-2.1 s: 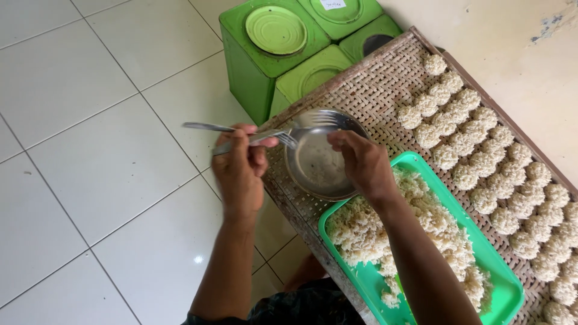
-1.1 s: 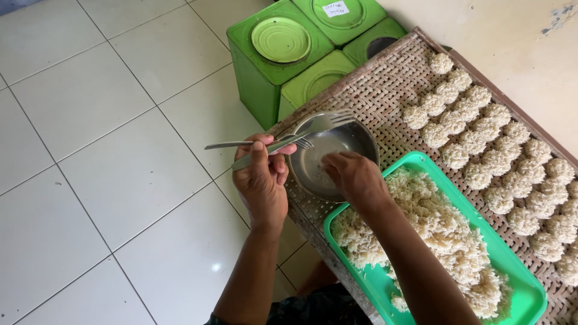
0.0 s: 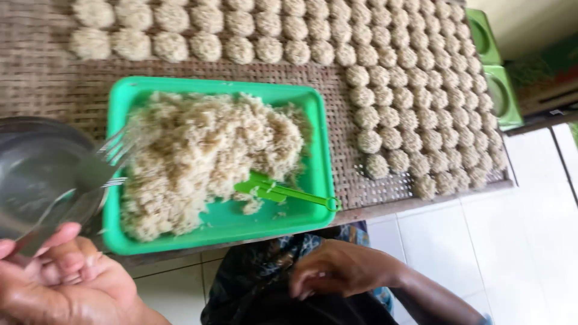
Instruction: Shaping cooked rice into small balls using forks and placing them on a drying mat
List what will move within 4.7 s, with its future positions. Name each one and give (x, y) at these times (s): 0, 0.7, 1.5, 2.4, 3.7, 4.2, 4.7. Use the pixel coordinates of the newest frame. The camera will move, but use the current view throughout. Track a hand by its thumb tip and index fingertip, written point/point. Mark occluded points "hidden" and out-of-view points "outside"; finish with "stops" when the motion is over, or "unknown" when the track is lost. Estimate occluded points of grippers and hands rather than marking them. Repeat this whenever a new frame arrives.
metal fork: (72, 199) (251, 190) (255, 190) (263, 185) (265, 185) (318, 180) (381, 192)
bent metal fork: (50, 212) (205, 200) (207, 197) (216, 191) (219, 189) (277, 179) (354, 187)
metal ring mold: (398, 162) (398, 162) (412, 180) (412, 180) (415, 177) (419, 204) (421, 202)
left hand: outside/(7, 247) (212, 203)/(206, 199) (217, 201)/(211, 196) (228, 191)/(223, 188) (233, 190)/(224, 186) (297, 182)/(297, 178) (368, 185)/(373, 190)
right hand: (306, 289)/(299, 295) (398, 196)/(413, 171) (399, 195)/(410, 169) (399, 193)/(412, 171) (404, 192)/(417, 172) (409, 224)/(425, 200) (403, 218)/(422, 196)

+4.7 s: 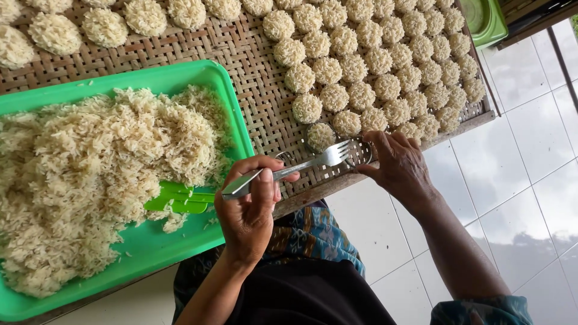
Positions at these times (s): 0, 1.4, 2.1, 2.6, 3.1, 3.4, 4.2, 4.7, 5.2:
metal fork: (287, 171) (263, 176) (256, 182) (257, 182) (249, 181) (252, 182) (251, 185) (241, 192) (96, 217)
bent metal fork: (253, 176) (222, 181) (214, 188) (215, 189) (204, 190) (209, 189) (201, 197) (185, 210) (28, 258)
metal ring mold: (320, 139) (325, 141) (324, 142) (326, 140) (348, 154) (331, 173) (333, 164) (331, 161) (306, 177)
left hand: (266, 170)/(279, 169) (235, 180)/(241, 176) (231, 186)/(239, 181) (232, 186)/(238, 182) (221, 189)/(228, 183) (224, 187)/(231, 183) (220, 192)/(227, 188) (207, 203)/(212, 196) (46, 250)/(55, 234)
right hand: (354, 170)/(368, 141) (317, 159)/(324, 125) (321, 164)/(331, 124) (326, 158)/(331, 122) (342, 168)/(360, 140) (325, 195)/(337, 159) (331, 187)/(342, 153) (329, 184)/(340, 143) (265, 154)/(255, 159)

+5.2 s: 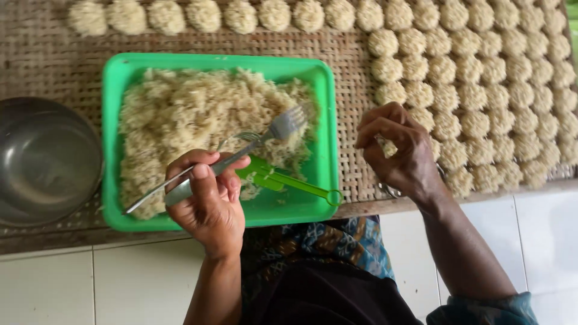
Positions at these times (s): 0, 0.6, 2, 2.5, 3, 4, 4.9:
metal fork: (237, 156) (239, 171) (244, 173) (239, 174) (239, 173) (242, 172) (248, 178)
bent metal fork: (188, 171) (212, 183) (221, 183) (217, 181) (218, 179) (220, 181) (231, 180)
clump of cooked rice: hidden hidden (306, 133) (318, 131) (318, 132) (315, 142) (441, 167)
left hand: (202, 168)/(205, 160) (215, 188)/(227, 180) (222, 186)/(231, 179) (215, 187)/(223, 180) (216, 188)/(223, 179) (220, 186)/(227, 178) (229, 189)/(230, 183)
right hand: (369, 150)/(361, 151) (281, 152)/(293, 124) (313, 141)/(300, 122) (311, 145)/(311, 118) (316, 143)/(306, 125) (318, 147)/(311, 130) (481, 181)/(450, 157)

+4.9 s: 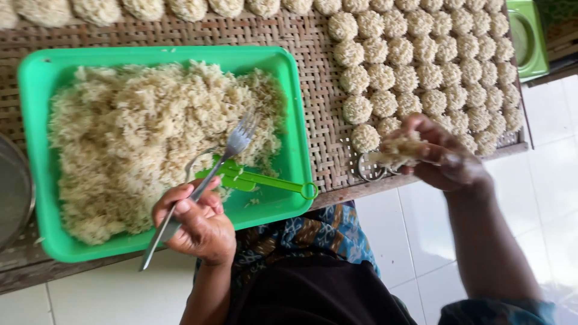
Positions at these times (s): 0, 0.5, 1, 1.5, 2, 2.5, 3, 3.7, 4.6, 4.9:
metal fork: (203, 185) (205, 186) (200, 188) (188, 184) (186, 188) (189, 187) (187, 188) (196, 187) stops
bent metal fork: (183, 190) (187, 187) (184, 186) (159, 203) (157, 205) (160, 205) (161, 203) (174, 192) stops
clump of cooked rice: (399, 151) (412, 162) (399, 156) (386, 160) stops
clump of cooked rice: hidden hidden hidden hidden hidden (256, 138) (257, 130) (379, 162) (364, 165) (364, 166)
left hand: (182, 201)/(182, 193) (182, 201)/(183, 194) (178, 203)/(178, 196) (163, 206)/(174, 194) (164, 205)/(175, 193) (168, 205)/(178, 192) (166, 204)/(177, 192) (174, 205)/(177, 193) stops
right hand: (436, 161)/(406, 140) (414, 165)/(403, 154) (407, 158)/(407, 155) (262, 151)/(246, 137) (244, 152)/(256, 137) (273, 136)/(264, 139) (267, 143)/(245, 110) (390, 180)/(370, 157) (380, 165)/(380, 164) (379, 168)/(374, 167)

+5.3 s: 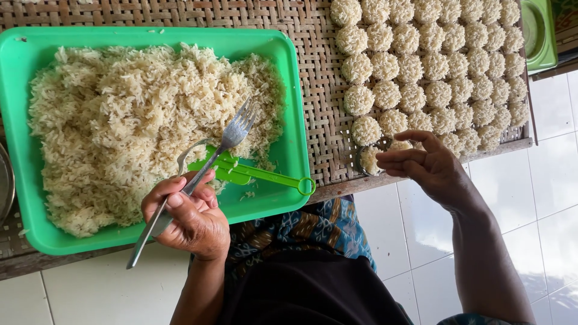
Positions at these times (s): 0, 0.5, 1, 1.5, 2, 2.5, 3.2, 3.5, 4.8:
metal fork: (196, 179) (345, 210) (485, 221) (506, 211) (480, 209) (473, 205) (472, 201) (461, 195) (452, 201)
bent metal fork: (174, 181) (349, 192) (423, 201) (409, 173) (408, 176) (420, 171) (419, 162) (422, 166) (413, 169)
clump of cooked rice: (400, 148) (400, 148) (400, 148) (400, 148) (398, 165) (397, 162) (394, 161) stops
left hand: (173, 194)/(177, 184) (348, 213)/(358, 194) (417, 217)/(435, 187) (410, 174)/(409, 167) (410, 176)/(408, 170) (422, 165)/(423, 171) (420, 156)/(421, 161) (422, 158)/(423, 167) (413, 163)/(416, 170)
right hand: (401, 167)/(397, 137) (367, 270)/(379, 241) (550, 282)/(563, 282) (522, 237)/(513, 226) (490, 221)/(486, 215) (485, 216)/(475, 214) (485, 211)/(473, 209) (465, 200)/(458, 199) (458, 209)/(450, 207)

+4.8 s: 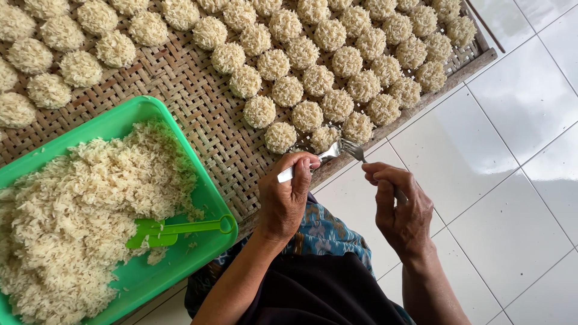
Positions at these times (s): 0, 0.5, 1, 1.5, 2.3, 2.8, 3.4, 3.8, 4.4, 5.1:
metal fork: (373, 170) (383, 174) (382, 172) (377, 159) (370, 157) (371, 157) (377, 166) (384, 156) (383, 159) (384, 163)
bent metal fork: (310, 162) (305, 164) (306, 165) (282, 162) (289, 157) (296, 154) (301, 159) (291, 162) (300, 162) (289, 175)
left hand: (303, 158)/(316, 160) (299, 160)/(312, 161) (299, 161)/(313, 163) (274, 160)/(288, 160) (283, 154)/(297, 156) (289, 153)/(303, 155) (294, 156)/(308, 157) (282, 158)/(296, 160) (294, 159)/(307, 163) (281, 172)/(295, 175)
right hand: (382, 176)/(374, 177) (399, 178)/(389, 181) (398, 177)/(388, 179) (385, 168)/(377, 168) (383, 164)/(375, 165) (384, 165)/(377, 166) (393, 171)/(384, 175) (401, 159)/(392, 162) (401, 160)/(391, 165) (406, 159)/(395, 164)

